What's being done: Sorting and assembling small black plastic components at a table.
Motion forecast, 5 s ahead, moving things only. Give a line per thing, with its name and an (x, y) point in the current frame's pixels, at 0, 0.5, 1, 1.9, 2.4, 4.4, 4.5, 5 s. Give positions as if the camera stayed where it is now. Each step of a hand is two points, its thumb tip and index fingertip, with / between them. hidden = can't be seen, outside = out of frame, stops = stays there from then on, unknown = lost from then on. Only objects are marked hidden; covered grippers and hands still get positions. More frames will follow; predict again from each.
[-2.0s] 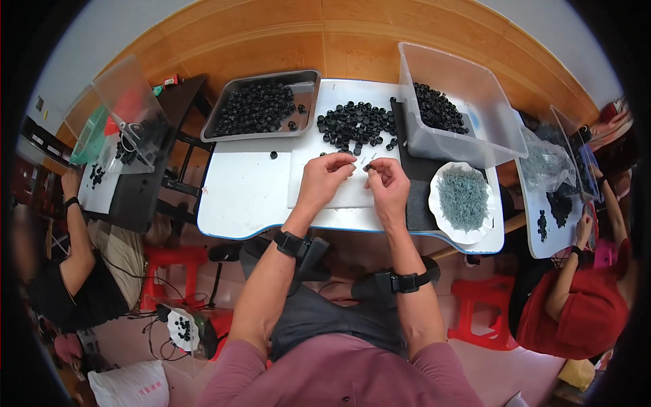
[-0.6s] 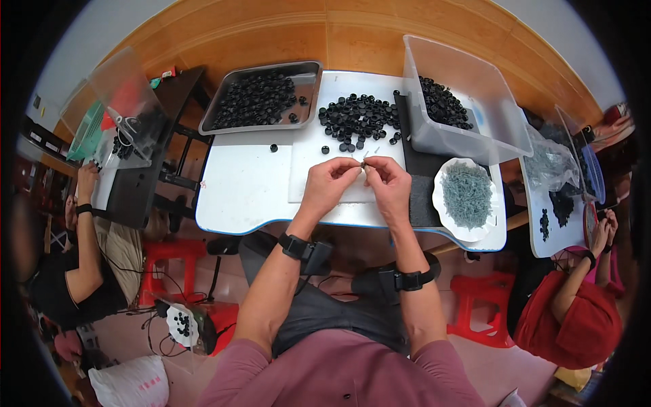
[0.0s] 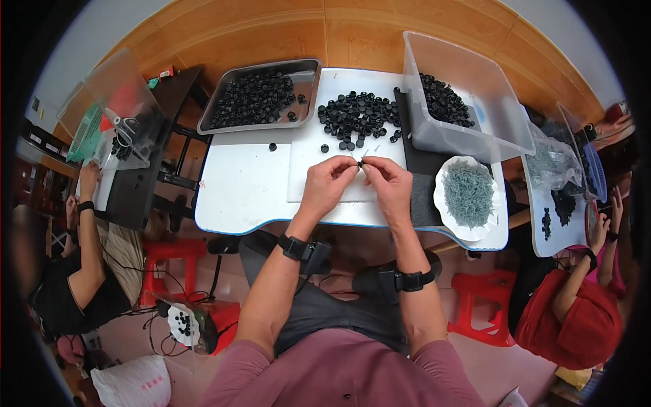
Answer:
black plastic cap: (324, 149) (324, 149) (324, 149) (333, 151) (351, 164) stops
left hand: (354, 169)/(355, 164) (355, 170)/(356, 166) (355, 170)/(356, 166) (336, 158)/(328, 149) (352, 172)/(351, 159) stops

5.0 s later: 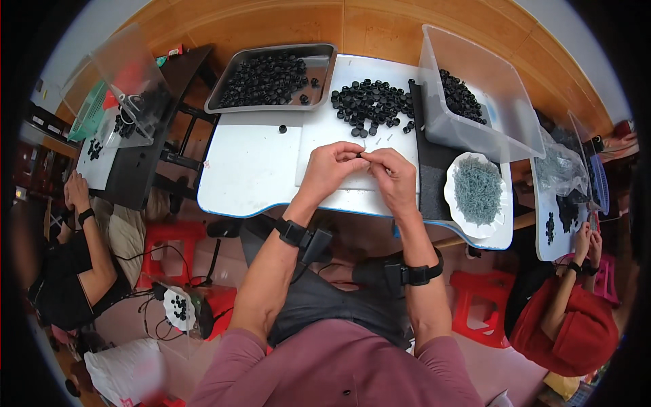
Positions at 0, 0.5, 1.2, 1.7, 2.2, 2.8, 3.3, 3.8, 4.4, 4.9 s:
left hand: (363, 163)/(361, 152) (362, 162)/(360, 152) (292, 74)/(285, 62) (349, 125)/(352, 115) (333, 125)/(333, 113) (377, 117)/(380, 102) (358, 151)/(343, 119) (346, 131)/(346, 121) (352, 116)/(358, 113) (353, 154)/(349, 145)
right hand: (372, 162)/(365, 155) (381, 155)/(376, 148) (388, 155)/(384, 147) (390, 152)/(387, 145) (387, 152)/(383, 145) (391, 152)/(389, 144) (389, 152)/(387, 145) (389, 153)/(386, 145) (381, 151)/(380, 143) (367, 148)/(372, 146)

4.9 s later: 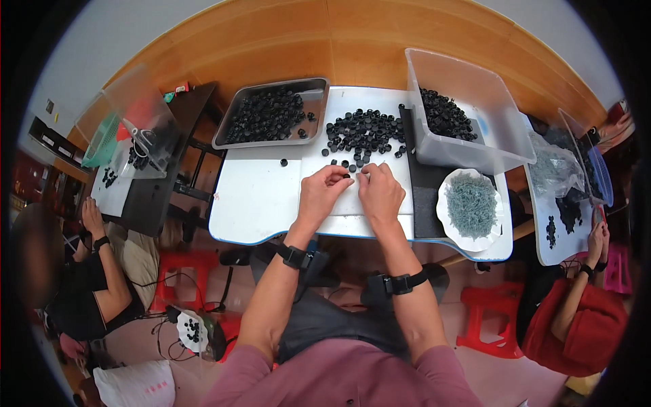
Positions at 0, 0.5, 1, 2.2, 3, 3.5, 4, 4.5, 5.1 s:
right hand: (361, 175)/(367, 173) (358, 183)/(359, 180) (358, 184)/(358, 178) (356, 185)/(356, 180) (356, 186)/(356, 180) (355, 185)/(354, 181) (353, 184)/(355, 179) (355, 183)/(354, 182) (359, 182)/(357, 177)

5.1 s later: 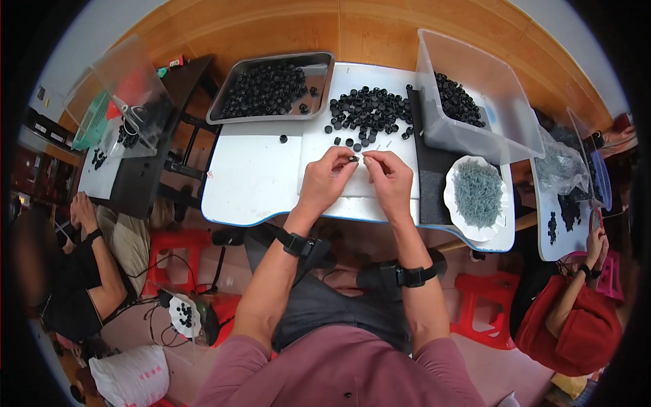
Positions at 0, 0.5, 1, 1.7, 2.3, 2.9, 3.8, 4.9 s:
black plastic cap: (337, 140) (337, 140) (337, 140) (341, 151) (352, 159) stops
left hand: (355, 166)/(352, 155) (354, 166)/(352, 155) (355, 166)/(356, 155) (339, 160)/(336, 149) (355, 165)/(351, 152) stops

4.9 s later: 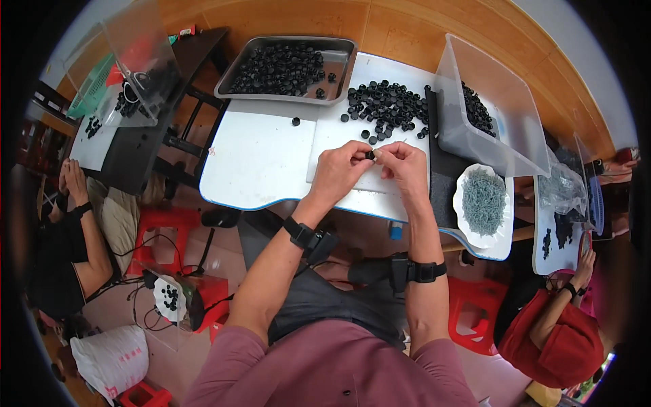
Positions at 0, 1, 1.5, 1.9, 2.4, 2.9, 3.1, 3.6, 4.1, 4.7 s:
small black plastic insert: hidden hidden hidden hidden hidden hidden hidden (356, 124) (363, 133) (361, 138)
left hand: (370, 161)/(367, 149) (369, 161)/(367, 150) (367, 159)/(365, 153) (366, 162)/(365, 154) (340, 114)/(337, 107) (345, 107)/(344, 106) (346, 112)/(345, 109) (364, 126)/(362, 120) (360, 145)/(365, 137) (358, 139)/(366, 132)
right hand: (376, 153)/(377, 155) (375, 153)/(372, 154) (378, 155)/(373, 158) (384, 154)/(378, 159) (391, 152)/(386, 155) (386, 150)/(384, 156) (385, 150)/(384, 155) (403, 148)/(403, 146) (394, 147)/(392, 143) (406, 148)/(401, 141)

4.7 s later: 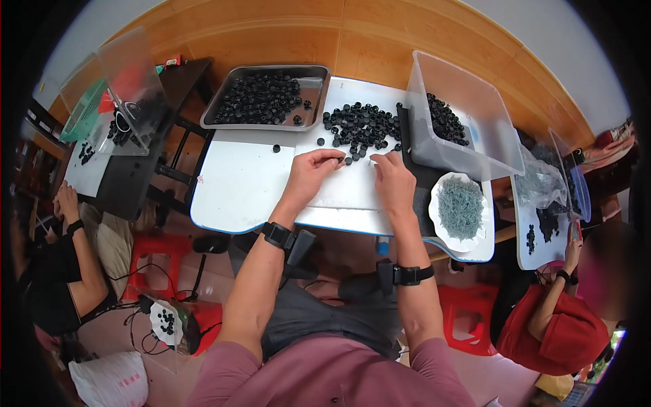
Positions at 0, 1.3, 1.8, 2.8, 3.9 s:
right hand: (383, 165)/(378, 159) (352, 166)/(349, 162) (352, 164)/(352, 161) (348, 168)/(347, 168) (348, 169)/(349, 164)

